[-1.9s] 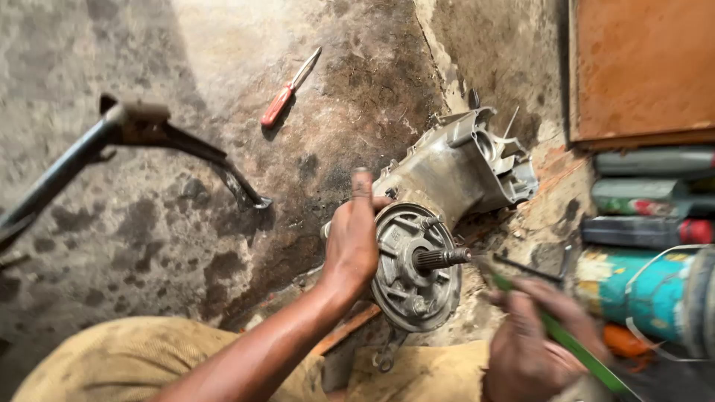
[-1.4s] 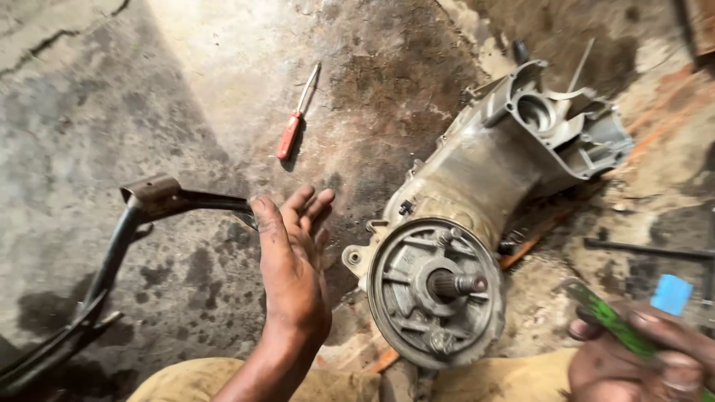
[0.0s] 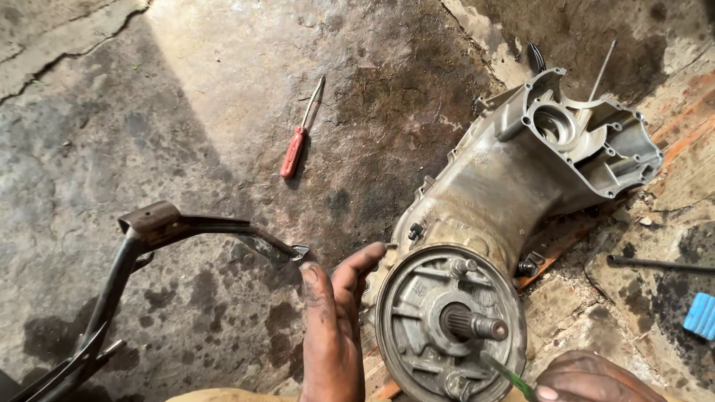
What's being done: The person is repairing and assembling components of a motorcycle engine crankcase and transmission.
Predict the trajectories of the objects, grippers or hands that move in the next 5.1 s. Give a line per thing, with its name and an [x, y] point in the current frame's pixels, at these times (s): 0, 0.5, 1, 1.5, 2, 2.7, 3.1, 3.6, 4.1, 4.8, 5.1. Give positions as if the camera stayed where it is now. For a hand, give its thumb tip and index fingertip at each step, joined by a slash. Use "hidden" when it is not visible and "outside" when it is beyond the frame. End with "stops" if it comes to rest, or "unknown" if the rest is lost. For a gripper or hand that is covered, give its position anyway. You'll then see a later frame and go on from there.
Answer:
green and black hacksaw blade: [514, 380] outside outside outside outside hidden hidden outside outside outside outside
left hand: [302, 270]/[377, 250] [332, 272]/[399, 249] [374, 286]/[409, 256] [372, 288]/[413, 257] [364, 277]/[411, 255] [379, 276]/[407, 263] [391, 269]/[408, 267] [390, 266]/[411, 264] [388, 261]/[415, 258] [448, 387]/[450, 344] outside/[468, 369]
right hand: [565, 401]/[547, 376] [476, 374]/[482, 362] outside/[449, 397] [478, 396]/[475, 391] outside outside outside outside outside/[501, 397] [512, 376]/[503, 360] [507, 382]/[498, 366]

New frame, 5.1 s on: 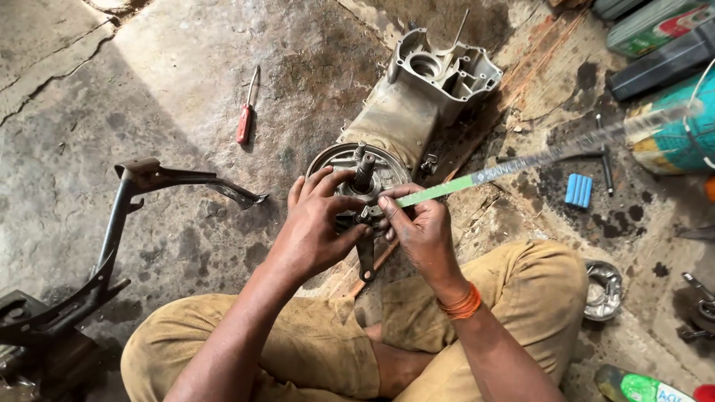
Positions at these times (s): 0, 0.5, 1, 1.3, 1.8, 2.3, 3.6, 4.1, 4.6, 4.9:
green and black hacksaw blade: [525, 163] [526, 128] [518, 128] [513, 155] [521, 188] [517, 179] [491, 117] [513, 130] [495, 133] [538, 134]
metal brake lever arm: [365, 259] [365, 259] [365, 259] [365, 259] [365, 259] [365, 259] hidden [367, 262] [329, 252] [354, 257]
left hand: [363, 233]/[364, 209] [364, 231]/[367, 206] [363, 232]/[368, 204] [364, 232]/[367, 204] [362, 232]/[366, 207] [362, 233]/[366, 206] [380, 244]/[298, 159] [371, 266]/[377, 277] [317, 242]/[325, 253] [331, 261]/[350, 264]
right hand: [384, 202]/[380, 199] [385, 202]/[379, 203] [383, 204]/[377, 204] [386, 200]/[382, 196] [389, 207]/[383, 207] [385, 210]/[390, 205] [399, 182]/[402, 174] [415, 190]/[418, 181] [407, 200]/[401, 194] [428, 190]/[422, 187]

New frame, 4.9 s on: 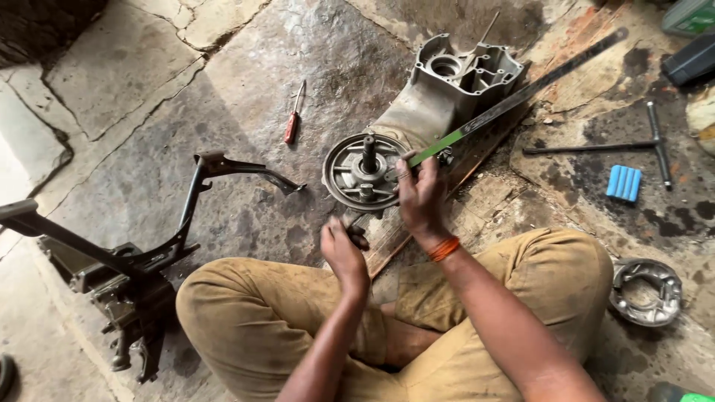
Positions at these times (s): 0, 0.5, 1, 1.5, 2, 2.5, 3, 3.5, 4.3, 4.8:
green and black hacksaw blade: [503, 107] [466, 91] [465, 93] [468, 95] [471, 93] [462, 92] [452, 95] [451, 91] [447, 91] [443, 93]
metal brake lever arm: [354, 221] [345, 215] [341, 213] [339, 212] [363, 223] [355, 219] [368, 221] [337, 212] [375, 224] [341, 217]
left hand: [332, 220]/[349, 225] [327, 220]/[339, 224] [325, 210]/[330, 212] [327, 211]/[334, 215] [362, 237]/[360, 240] [354, 232]/[353, 226] [367, 236]/[373, 235] [322, 206]/[332, 207] [385, 235]/[383, 241] [308, 222]/[333, 213]
right hand: [405, 160]/[404, 159] [395, 165]/[395, 163] [391, 162]/[394, 159] [391, 162]/[393, 161] [392, 161]/[393, 159] [389, 164]/[389, 161] stops

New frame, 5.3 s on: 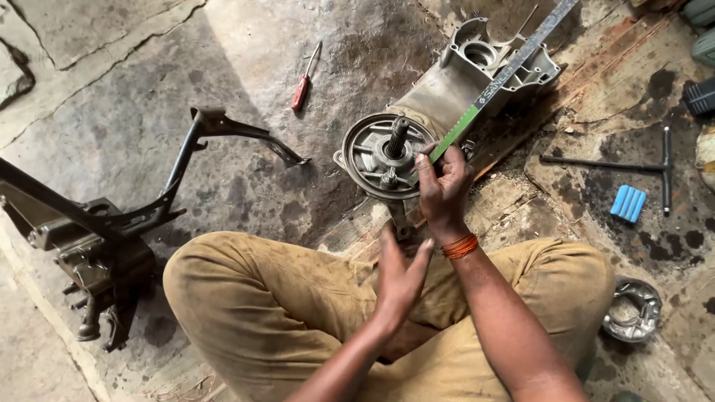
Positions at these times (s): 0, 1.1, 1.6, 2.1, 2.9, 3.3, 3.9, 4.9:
green and black hacksaw blade: hidden [546, 99] [536, 108] [487, 81] [468, 85] [462, 83] [468, 84] [385, 248]
left hand: [422, 243]/[379, 222] [300, 178]/[303, 183] [387, 191]/[364, 164] [385, 184]/[362, 157] [384, 180]/[355, 150] [384, 181]/[353, 149] [383, 182]/[355, 150] [372, 197]/[357, 168]
right hand: [424, 155]/[423, 152] [434, 149]/[433, 147] [420, 150]/[418, 146] [403, 147]/[403, 148] [399, 154]/[400, 152] [400, 147]/[400, 144] [403, 147]/[403, 144] [367, 196]/[362, 190]

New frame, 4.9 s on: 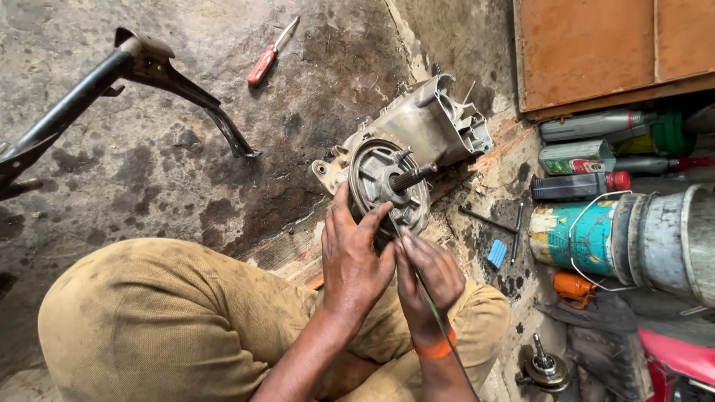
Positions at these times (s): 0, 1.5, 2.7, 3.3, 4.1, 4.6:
green and black hacksaw blade: [436, 316] [486, 315] [592, 275] [586, 265] [593, 272] [584, 284]
right hand: [399, 245]/[404, 240] [420, 251]/[428, 248] [431, 237]/[430, 235] [433, 229]/[429, 228] [430, 227]/[428, 226] [429, 240]/[427, 239]

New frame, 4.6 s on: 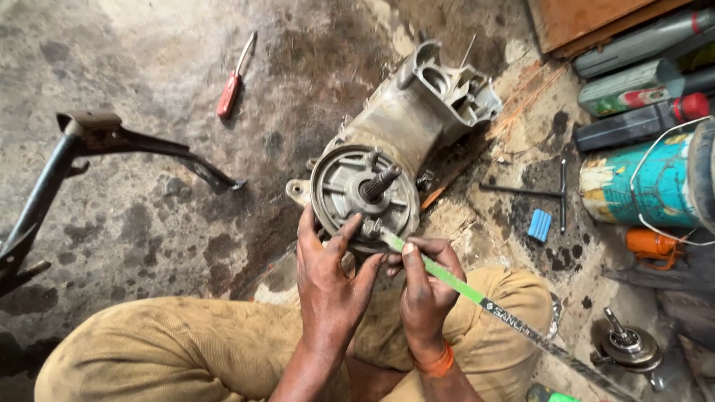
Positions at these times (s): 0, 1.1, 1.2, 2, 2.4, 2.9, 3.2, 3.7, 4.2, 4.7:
green and black hacksaw blade: [520, 326] [486, 323] [510, 322] [463, 285] [457, 238] [452, 195] [478, 210] stops
metal brake lever arm: hidden hidden hidden [359, 266] [359, 266] [412, 249] [413, 245] hidden hidden hidden
left hand: [381, 259]/[355, 215] [363, 258]/[360, 213] [365, 257]/[357, 211] [334, 246]/[288, 226] [343, 243]/[310, 223] [402, 264]/[388, 256] [408, 248]/[396, 247] [395, 265]/[364, 267] [342, 251]/[335, 246] [360, 273]/[335, 254]
right hand: [410, 246]/[409, 244] [392, 251]/[390, 250] [413, 249]/[411, 246] [442, 253]/[444, 247] [482, 220]/[466, 229] [424, 202]/[424, 208] [474, 225]/[477, 225] [464, 218]/[458, 223] [265, 218]/[266, 187] [210, 104]/[223, 87]

